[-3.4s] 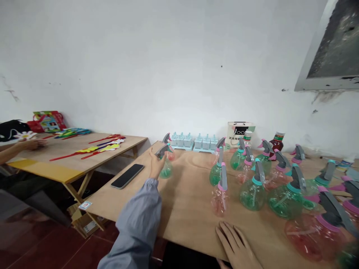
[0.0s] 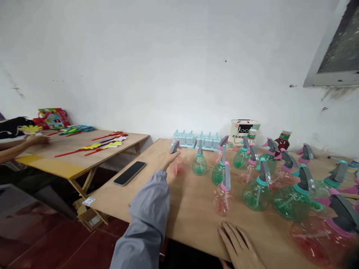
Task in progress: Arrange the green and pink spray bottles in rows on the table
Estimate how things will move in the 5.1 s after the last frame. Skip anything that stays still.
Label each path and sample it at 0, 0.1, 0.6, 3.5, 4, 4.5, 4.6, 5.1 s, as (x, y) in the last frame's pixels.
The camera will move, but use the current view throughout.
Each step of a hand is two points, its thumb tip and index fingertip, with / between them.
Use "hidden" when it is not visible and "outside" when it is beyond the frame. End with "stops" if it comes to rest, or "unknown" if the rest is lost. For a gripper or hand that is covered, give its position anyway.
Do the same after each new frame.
green spray bottle: (200, 161) (200, 161) (200, 161) (200, 161) (199, 165) (190, 177) (191, 180) (187, 178)
pink spray bottle: (177, 161) (175, 166) (177, 170) (174, 148) stops
left hand: (179, 150)/(176, 146) (178, 152)/(176, 147) (174, 157)/(174, 152) (179, 149)/(172, 146) (205, 153)/(203, 149) (192, 156)/(193, 157) (192, 158)/(194, 157) (187, 157)/(189, 158)
right hand: (223, 249)/(219, 229) (225, 248)/(219, 229) (231, 233)/(230, 218) (216, 200)/(222, 184) stops

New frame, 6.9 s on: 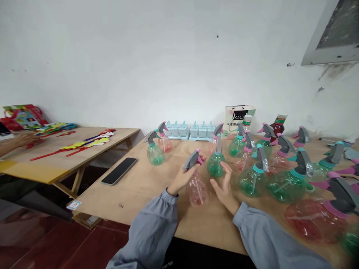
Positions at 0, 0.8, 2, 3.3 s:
pink spray bottle: (196, 185) (193, 193) (135, 173) (137, 166)
green spray bottle: (216, 162) (216, 164) (214, 165) (189, 179)
left hand: (202, 163)/(203, 156) (193, 166)/(194, 169) (140, 155)/(137, 154) (187, 157)/(188, 153)
right hand: (212, 179)/(220, 164) (212, 169)/(222, 160) (210, 171)/(220, 160) (212, 160)/(221, 153)

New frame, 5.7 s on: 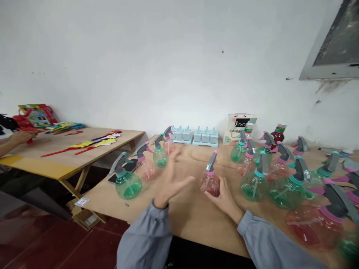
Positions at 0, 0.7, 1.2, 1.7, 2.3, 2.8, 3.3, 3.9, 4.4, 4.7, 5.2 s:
pink spray bottle: (210, 180) (206, 194) (199, 197) (202, 194) (177, 178) (178, 168) (181, 158) (185, 145) stops
green spray bottle: (255, 184) (255, 184) (253, 183) (250, 184) (246, 184) (237, 182) (225, 182) (217, 181) (202, 184) (202, 187) (202, 187)
left hand: (195, 176)/(182, 152) (199, 168)/(201, 164) (193, 165)/(197, 166) (193, 164)/(195, 166) (186, 166)/(184, 154) (184, 172)/(174, 162) unknown
right hand: (206, 191)/(213, 177) (250, 198)/(270, 185) (246, 191)/(265, 177) (243, 192)/(261, 178) (239, 191)/(256, 175) (233, 191)/(247, 175) (222, 193)/(231, 176) (213, 191)/(220, 171) (246, 172)/(254, 160) (247, 169)/(260, 161) (243, 168)/(259, 162)

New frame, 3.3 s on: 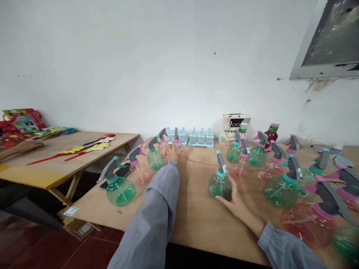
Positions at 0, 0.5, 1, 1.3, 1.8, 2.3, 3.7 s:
pink spray bottle: (174, 161) (177, 148) stops
green spray bottle: (220, 184) (211, 184) (196, 188) (196, 191) (196, 191) (193, 190) (173, 158)
pink spray bottle: (240, 164) (240, 164) (240, 164) (240, 164) (241, 166) (242, 166) (224, 174)
right hand: (218, 195)/(226, 177) (208, 194)/(215, 173) (240, 173)/(248, 161) (241, 169)/(253, 161) (238, 169)/(253, 162) (236, 170)/(252, 162) (217, 181)/(226, 170)

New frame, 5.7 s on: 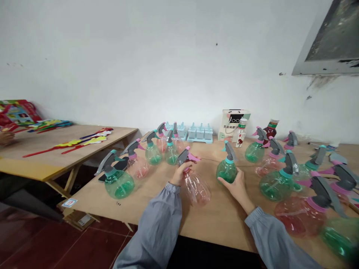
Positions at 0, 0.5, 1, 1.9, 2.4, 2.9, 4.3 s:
pink spray bottle: (195, 185) (197, 186) (182, 174) (167, 166) stops
green spray bottle: (227, 168) (227, 168) (226, 169) (222, 171) (206, 181) (204, 185) (201, 183)
pink spray bottle: (301, 211) (301, 211) (301, 211) (301, 211) (301, 211) (282, 215) (231, 164)
left hand: (193, 162)/(192, 162) (193, 161)/(193, 163) (183, 157)/(180, 158) (196, 174)/(181, 156) (211, 171)/(204, 155) (212, 172)/(209, 158) (196, 162)/(197, 166)
right hand: (219, 177)/(233, 168) (218, 176)/(232, 167) (219, 176)/(232, 167) (214, 181)/(228, 170) (244, 217)/(253, 201) (263, 225)/(282, 209) (226, 172)/(236, 159)

